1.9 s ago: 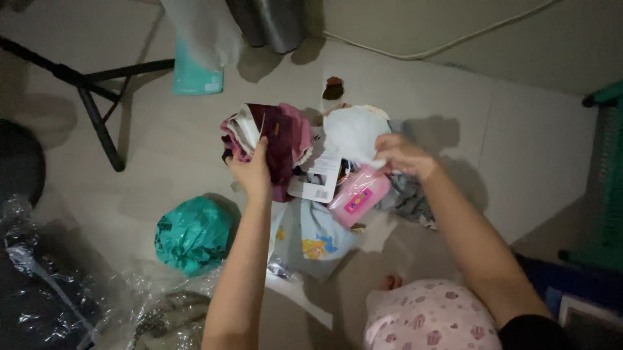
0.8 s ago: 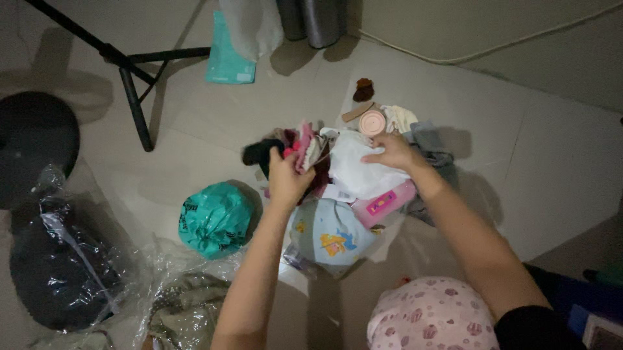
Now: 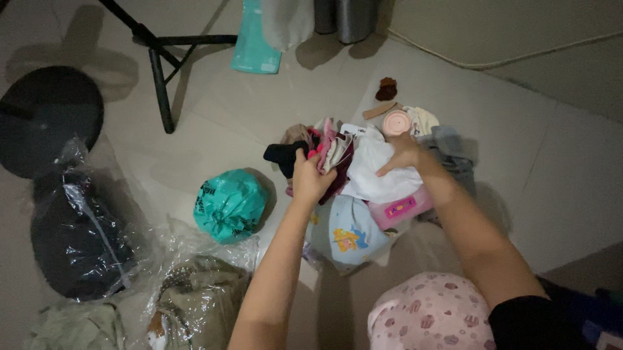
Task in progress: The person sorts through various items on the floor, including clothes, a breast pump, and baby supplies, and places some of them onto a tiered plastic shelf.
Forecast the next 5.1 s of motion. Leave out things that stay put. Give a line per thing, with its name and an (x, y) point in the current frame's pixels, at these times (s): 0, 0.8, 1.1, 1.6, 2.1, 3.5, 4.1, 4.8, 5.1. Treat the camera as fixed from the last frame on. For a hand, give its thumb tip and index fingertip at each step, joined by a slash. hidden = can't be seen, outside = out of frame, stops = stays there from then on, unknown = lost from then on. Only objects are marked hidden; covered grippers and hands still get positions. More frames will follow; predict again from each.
bundle of maroon and pink clothes: (316, 156) (318, 156) (314, 156) (389, 158) (494, 178) outside outside outside outside
white drawstring pouch: (382, 167) (392, 178) (434, 136) (506, 132) (616, 200) outside outside stops
flat folded white cloth: hidden hidden (476, 199) (586, 232) outside outside outside outside outside
left hand: (333, 172)/(324, 156) (321, 163)/(305, 154) (340, 159)/(311, 149) (491, 163)/(446, 142) outside outside outside outside outside
right hand: (382, 176)/(389, 141) (408, 181)/(407, 150) (494, 133)/(483, 123) outside outside outside outside outside outside

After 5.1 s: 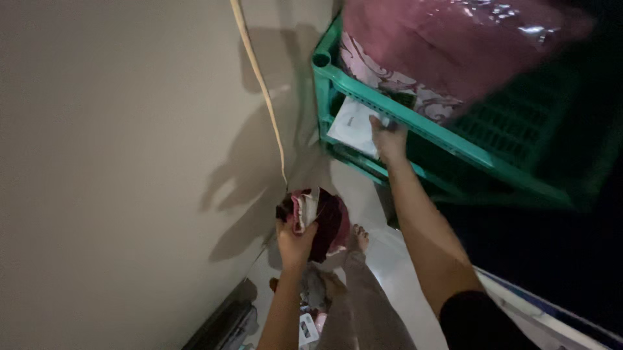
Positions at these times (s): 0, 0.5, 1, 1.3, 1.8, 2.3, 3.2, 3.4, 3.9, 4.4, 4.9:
bundle of maroon and pink clothes: (316, 222) (314, 211) (317, 209) (349, 214) (410, 202) (422, 190) (440, 173) (440, 173) (440, 173) (440, 173) hidden
left hand: (315, 223)/(303, 215) (312, 213)/(300, 203) (314, 213)/(301, 202) (340, 216)/(316, 184) (397, 195)/(380, 164) (421, 161)/(416, 149) (358, 256)/(342, 231) (299, 333)/(270, 312) outside outside outside
right hand: (372, 119)/(380, 111) (334, 119)/(342, 111) (339, 134)/(344, 119) (365, 201)/(368, 188) (446, 213)/(442, 199) (446, 178)/(447, 179) (375, 252)/(383, 223) (325, 319)/(320, 286) outside outside outside

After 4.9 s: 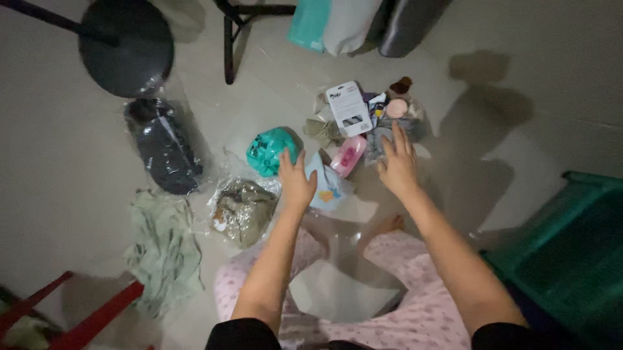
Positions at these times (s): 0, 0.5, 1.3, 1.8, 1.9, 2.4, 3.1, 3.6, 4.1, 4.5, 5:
pink plastic case: (349, 156) (351, 162) (316, 157) (298, 129) (301, 124) (317, 125) (315, 139) stops
light blue cartoon-print pillow: (327, 188) (327, 188) (327, 188) (319, 212) (323, 205) (365, 159) (333, 182) (341, 167) (384, 173) (554, 287) outside
left hand: (315, 173)/(302, 151) (354, 175)/(339, 153) (312, 164)/(312, 142) (297, 142)/(290, 133) (300, 139)/(294, 133) (319, 132)/(300, 127) (337, 137)/(337, 119) (341, 137)/(346, 133) (368, 166)/(368, 140) (491, 253)/(507, 219) outside
right hand: (380, 163)/(383, 137) (368, 133)/(361, 120) (337, 139)/(338, 132) (339, 189)/(336, 173) (344, 177)/(344, 166) (401, 112)/(401, 104) (353, 135)/(363, 114) (352, 147)/(354, 131) (382, 178)/(397, 145) (491, 277)/(551, 251) outside

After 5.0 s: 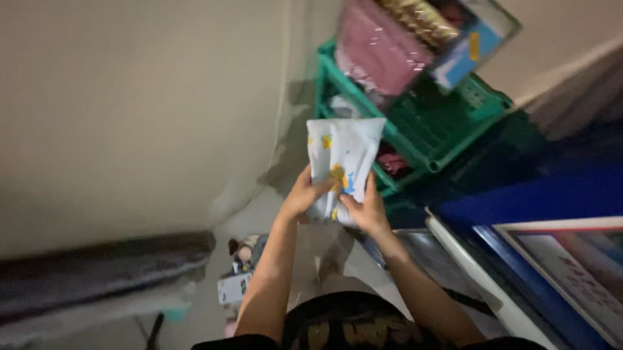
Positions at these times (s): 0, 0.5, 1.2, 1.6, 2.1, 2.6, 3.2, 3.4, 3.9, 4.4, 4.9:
light blue cartoon-print pillow: (341, 167) (488, 121) (496, 102) (499, 101) (481, 111) (483, 115) (467, 114) (467, 114) (467, 114) hidden hidden
left hand: (335, 182)/(331, 164) (497, 109)/(499, 95) (487, 117)/(490, 107) (502, 92)/(497, 91) (511, 80)/(506, 82) (520, 79)/(508, 78) (473, 66)/(473, 60) (405, 89)/(403, 74) (257, 213)/(236, 199) (209, 346)/(179, 344) outside
right hand: (342, 197)/(365, 164) (502, 119)/(542, 109) (513, 88)/(536, 74) (513, 89)/(535, 72) (496, 105)/(513, 85) (504, 99)/(505, 96) (456, 78)/(471, 60) (410, 103)/(414, 80) (295, 194)/(287, 173) (244, 260)/(231, 242) (263, 298)/(249, 286)

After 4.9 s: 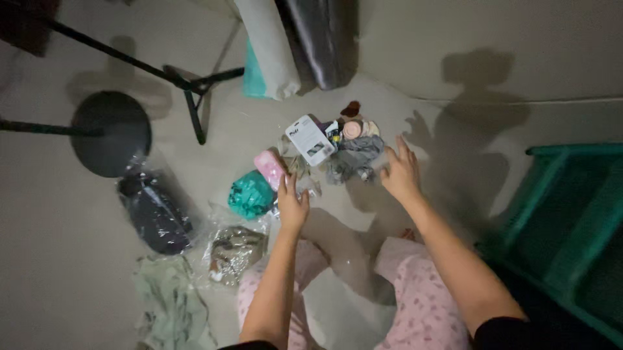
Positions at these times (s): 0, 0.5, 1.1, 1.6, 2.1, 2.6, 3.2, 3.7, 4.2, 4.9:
nipple shield package: (311, 140) (311, 140) (306, 153) (296, 186) stops
clear dispenser bottle in plastic wrap: (290, 251) (290, 251) (290, 251) (290, 251) (290, 251) (290, 251) (290, 251) (290, 251) (297, 230) (356, 222)
round pink breast pump motor: (351, 129) (356, 155) (356, 156) (349, 161) (348, 165) (349, 167) (352, 166) (343, 157) (257, 166) (314, 177)
clear breast pump bottle with funnel: hidden (293, 174) (292, 173) (314, 161) (328, 166) (332, 168) (335, 170) (326, 166) (256, 189) (312, 202)
left hand: (305, 189)/(292, 170) (314, 188)/(306, 181) (307, 175)/(294, 172) (320, 177)/(309, 160) (330, 183)/(325, 163) (334, 187)/(334, 166) (340, 190)/(334, 169) (337, 184)/(326, 168) (278, 189)/(257, 182) (333, 208)/(318, 194)
right hand: (384, 170)/(389, 147) (350, 168)/(349, 145) (349, 165)/(362, 144) (347, 177)/(348, 152) (349, 182)/(346, 154) (350, 182)/(346, 157) (350, 178)/(349, 156) (335, 169)/(339, 146) (317, 218)/(313, 205) (386, 177)/(385, 172)

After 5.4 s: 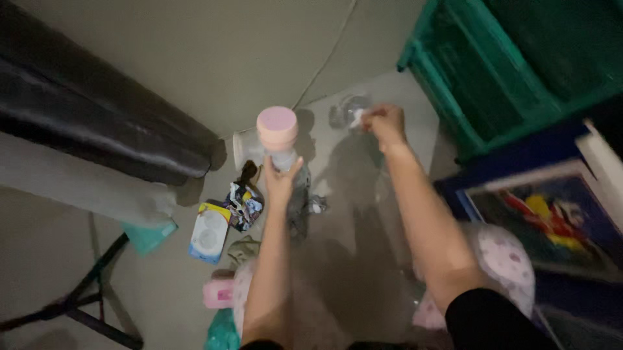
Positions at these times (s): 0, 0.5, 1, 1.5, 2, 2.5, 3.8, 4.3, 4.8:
clear dispenser bottle in plastic wrap: (350, 114) (498, 25) outside outside outside outside outside outside hidden
round pink breast pump motor: (277, 128) (356, 55) (418, 24) outside outside outside (549, 4) outside hidden
clear breast pump bottle with funnel: (271, 156) (339, 84) (406, 54) (426, 19) (430, 20) (432, 16) outside outside hidden
left hand: (301, 160)/(281, 150) (365, 99)/(347, 80) (428, 67)/(406, 55) (445, 35)/(427, 24) (449, 40)/(432, 27) (449, 36)/(435, 23) (448, 55)/(445, 51) (422, 63)/(420, 59) (302, 99)/(298, 92)
right hand: (366, 118)/(365, 115) (480, 68)/(491, 62) (504, 45)/(523, 35) (498, 19)/(510, 2) (497, 3)/(496, 1) (473, 14)/outside (508, 18)/(515, 31) (450, 19)/outside (341, 101)/(349, 66)

